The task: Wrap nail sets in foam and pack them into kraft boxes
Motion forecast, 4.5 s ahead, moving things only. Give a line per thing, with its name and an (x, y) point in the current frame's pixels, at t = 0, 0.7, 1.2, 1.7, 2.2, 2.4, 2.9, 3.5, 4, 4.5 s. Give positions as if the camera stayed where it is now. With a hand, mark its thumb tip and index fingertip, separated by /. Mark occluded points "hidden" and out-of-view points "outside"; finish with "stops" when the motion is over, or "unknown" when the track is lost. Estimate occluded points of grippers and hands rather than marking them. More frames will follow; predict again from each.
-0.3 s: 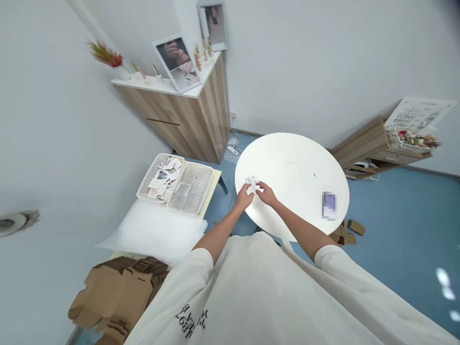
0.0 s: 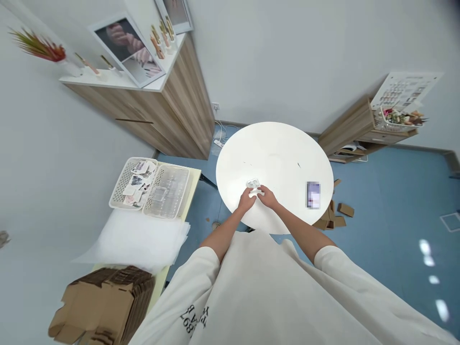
small clear nail set case: (254, 187) (260, 187) (261, 189) (262, 190) (255, 187) (250, 186) (246, 181) stops
left hand: (255, 197)/(254, 189) (256, 192)/(257, 184) (259, 197)/(259, 187) (260, 200)/(260, 190) (254, 198)/(253, 189) (249, 195)/(249, 187) (244, 192)/(244, 184) (225, 213)/(224, 207) (186, 239)/(188, 229) (173, 254)/(174, 240)
right hand: (259, 194)/(257, 188) (266, 200)/(264, 195) (263, 199)/(263, 193) (265, 200)/(263, 193) (257, 198)/(256, 191) (252, 196)/(250, 188) (250, 192)/(251, 183) (232, 202)/(227, 196) (201, 230)/(198, 224) (185, 252)/(182, 246)

